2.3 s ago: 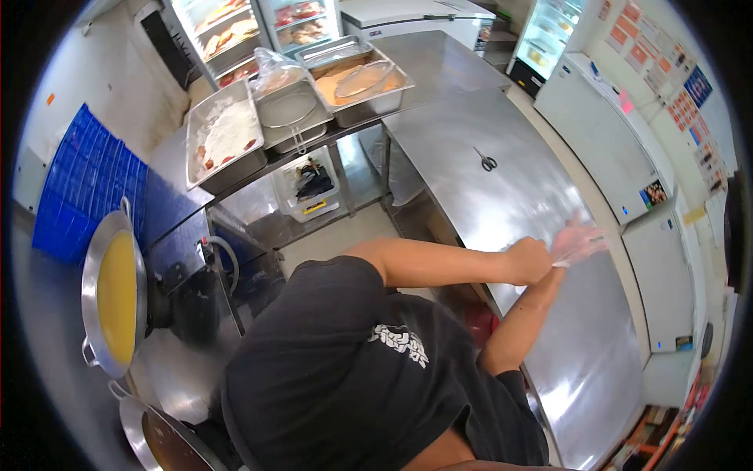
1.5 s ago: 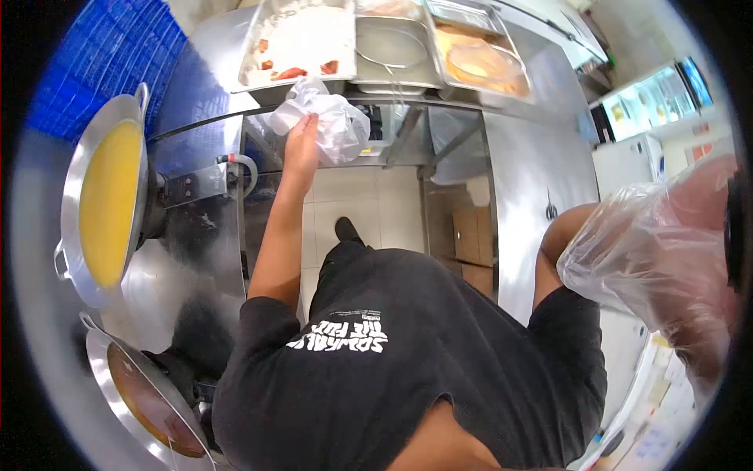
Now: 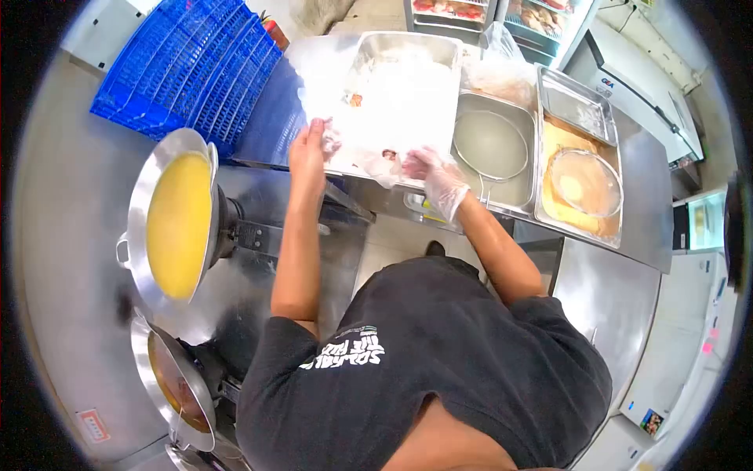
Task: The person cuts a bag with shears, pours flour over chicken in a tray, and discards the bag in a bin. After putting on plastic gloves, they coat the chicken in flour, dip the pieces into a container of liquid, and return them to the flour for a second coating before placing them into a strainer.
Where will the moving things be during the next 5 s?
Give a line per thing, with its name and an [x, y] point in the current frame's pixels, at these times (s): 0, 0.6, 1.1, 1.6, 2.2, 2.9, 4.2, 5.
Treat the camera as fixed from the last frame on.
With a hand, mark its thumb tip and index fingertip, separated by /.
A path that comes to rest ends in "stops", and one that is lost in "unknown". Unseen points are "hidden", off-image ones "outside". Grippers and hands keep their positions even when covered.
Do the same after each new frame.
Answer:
clear plastic glove: [353, 153] [353, 81] [343, 108] [332, 164] [314, 174] [335, 125] [275, 65] hidden
left hand: [321, 121]/[333, 123] [358, 50]/[344, 50] [351, 113]/[354, 121] [325, 154]/[322, 179] [329, 184]/[323, 181] [290, 130]/[308, 138] [244, 66]/[265, 20] outside
right hand: [418, 146]/[412, 152] [383, 70]/[380, 66] [370, 145]/[375, 125] [356, 161]/[347, 158] [351, 140]/[350, 142] [327, 125]/[335, 115] [321, 105]/[321, 102] [346, 95]/[346, 87]

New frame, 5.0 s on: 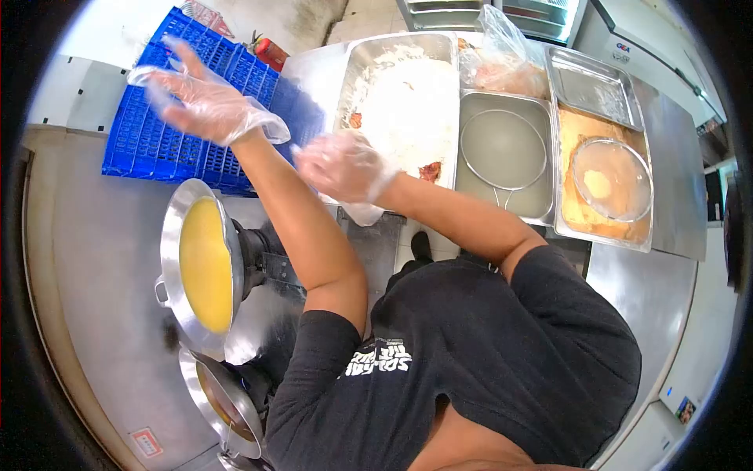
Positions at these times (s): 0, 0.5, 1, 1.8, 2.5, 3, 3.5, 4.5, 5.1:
raw chicken pieces: [428, 172] [428, 172] [428, 172] [428, 172] [428, 172] [428, 172] [391, 173] [384, 170] [394, 173]
left hand: [169, 114]/[143, 73] [225, 83]/[217, 85] [220, 103]/[233, 73] [235, 115]/[249, 92] [293, 85]/[304, 78] [367, 124]/[370, 121] [381, 99]/[382, 98] [377, 126]/[379, 119] [384, 154]/[386, 156]
right hand: [307, 167]/[307, 155] [306, 136]/[309, 125] [308, 174]/[313, 134] [323, 168]/[336, 116] [380, 121]/[391, 94] [392, 111]/[399, 80] [406, 105]/[414, 97] [406, 117]/[417, 107] [418, 138]/[422, 131]

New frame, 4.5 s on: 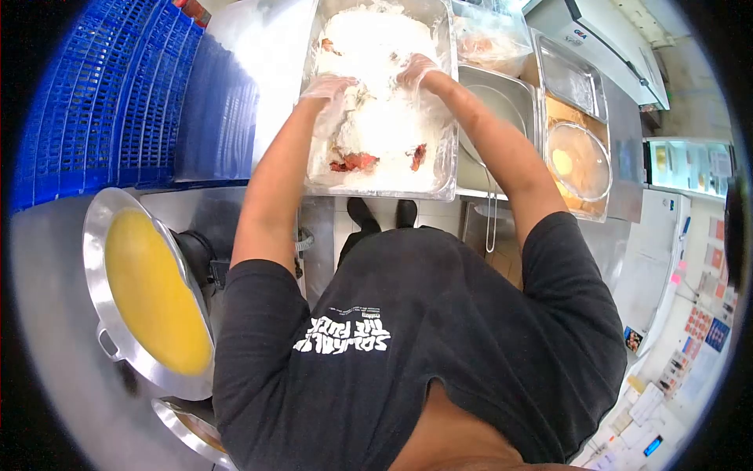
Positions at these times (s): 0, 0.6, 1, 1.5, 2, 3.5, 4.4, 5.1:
raw chicken pieces: [367, 147] [376, 150] [370, 154] [381, 165] [377, 62] [374, 122] [376, 16] [380, 51]
left hand: [350, 92]/[351, 83] [368, 128]/[365, 130] [357, 91]/[355, 94] [374, 149]/[367, 139] [357, 62]/[364, 68] [361, 147]/[346, 115] [368, 38]/[369, 34] [366, 52]/[372, 43]
right hand: [397, 85]/[406, 74] [396, 107]/[396, 98] [403, 74]/[400, 76] [400, 179]/[404, 171] [392, 73]/[393, 72] [390, 142]/[395, 108] [387, 34]/[389, 25] [387, 76]/[402, 48]

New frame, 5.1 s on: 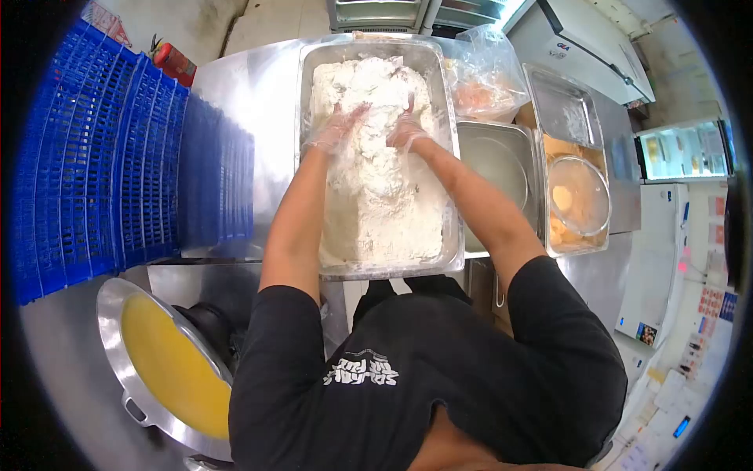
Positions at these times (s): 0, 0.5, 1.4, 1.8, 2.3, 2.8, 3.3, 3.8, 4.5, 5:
raw chicken pieces: [376, 120] [373, 109] [380, 109] [375, 142] [384, 141] [371, 194] [370, 127] [371, 167] [376, 161] [385, 211]
left hand: [361, 119]/[365, 107] [340, 97]/[358, 101] [357, 118]/[360, 113] [372, 143]/[377, 139] [372, 103]/[379, 109] [360, 228]/[341, 189] [351, 153]/[350, 147] [383, 214]/[362, 185] [345, 181]/[356, 170] [372, 246]/[365, 234]
right hand: [383, 139]/[396, 106] [401, 94]/[396, 104] [400, 107]/[396, 104] [383, 160]/[399, 127] [393, 113]/[393, 120] [389, 216]/[385, 174] [386, 103]/[382, 106] [383, 187]/[378, 143] [398, 157]/[398, 154] [409, 238]/[400, 232]

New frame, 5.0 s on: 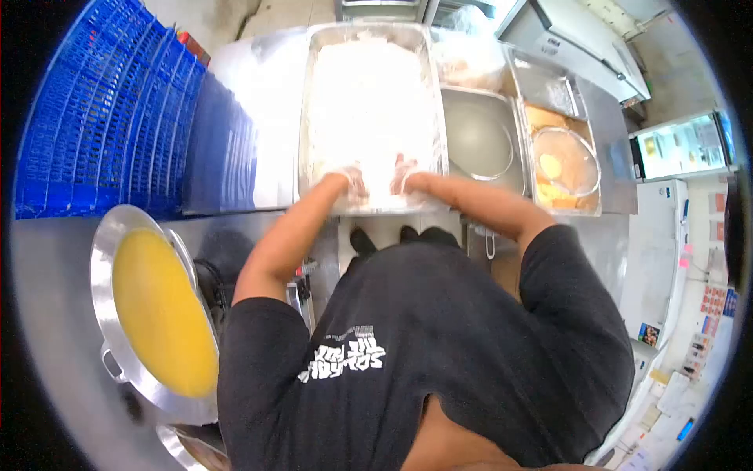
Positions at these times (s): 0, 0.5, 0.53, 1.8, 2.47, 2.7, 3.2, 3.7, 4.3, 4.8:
raw chicken pieces: [378, 168] [370, 68] [371, 64] [367, 58] [368, 80] [371, 87] [366, 87] [370, 122] [370, 95] [370, 158]
left hand: [364, 200]/[359, 191] [361, 94]/[362, 88] [359, 90]/[362, 84] [360, 77]/[328, 49] [347, 65]/[348, 67] [370, 88]/[364, 76] [349, 74]/[350, 71] [360, 145]/[359, 138] [351, 106]/[345, 91] [357, 185]/[339, 153]
right hand: [400, 194]/[392, 191] [389, 91]/[388, 88] [390, 86]/[389, 85] [388, 66]/[387, 62] [391, 73]/[391, 74] [388, 100]/[387, 96] [381, 62]/[381, 70] [389, 143]/[384, 122] [380, 67]/[387, 72] [394, 193]/[389, 147]

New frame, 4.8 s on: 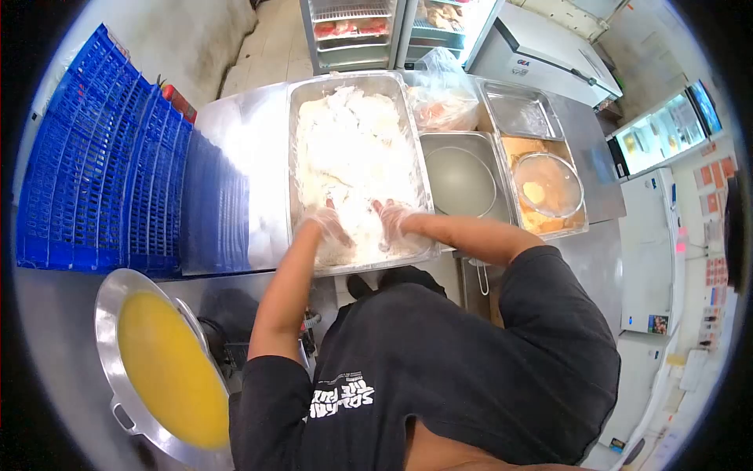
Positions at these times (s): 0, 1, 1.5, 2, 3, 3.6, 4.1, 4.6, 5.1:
raw chicken pieces: [359, 214] [344, 166] [357, 166] [355, 212] [349, 166] [368, 232] [348, 121] [348, 118] [349, 131]
left hand: [350, 243]/[328, 212] [345, 171]/[329, 147] [347, 174]/[339, 171] [344, 238]/[337, 211] [336, 183]/[332, 168] [354, 240]/[349, 222] [346, 143]/[347, 131] [335, 137]/[331, 109] [326, 133]/[330, 132]
right hand: [385, 245]/[376, 200] [364, 184]/[351, 155] [381, 167]/[379, 164] [380, 220]/[354, 195] [370, 150]/[370, 146] [392, 241]/[393, 235] [367, 141]/[367, 136] [360, 133]/[354, 117] [362, 131]/[356, 127]

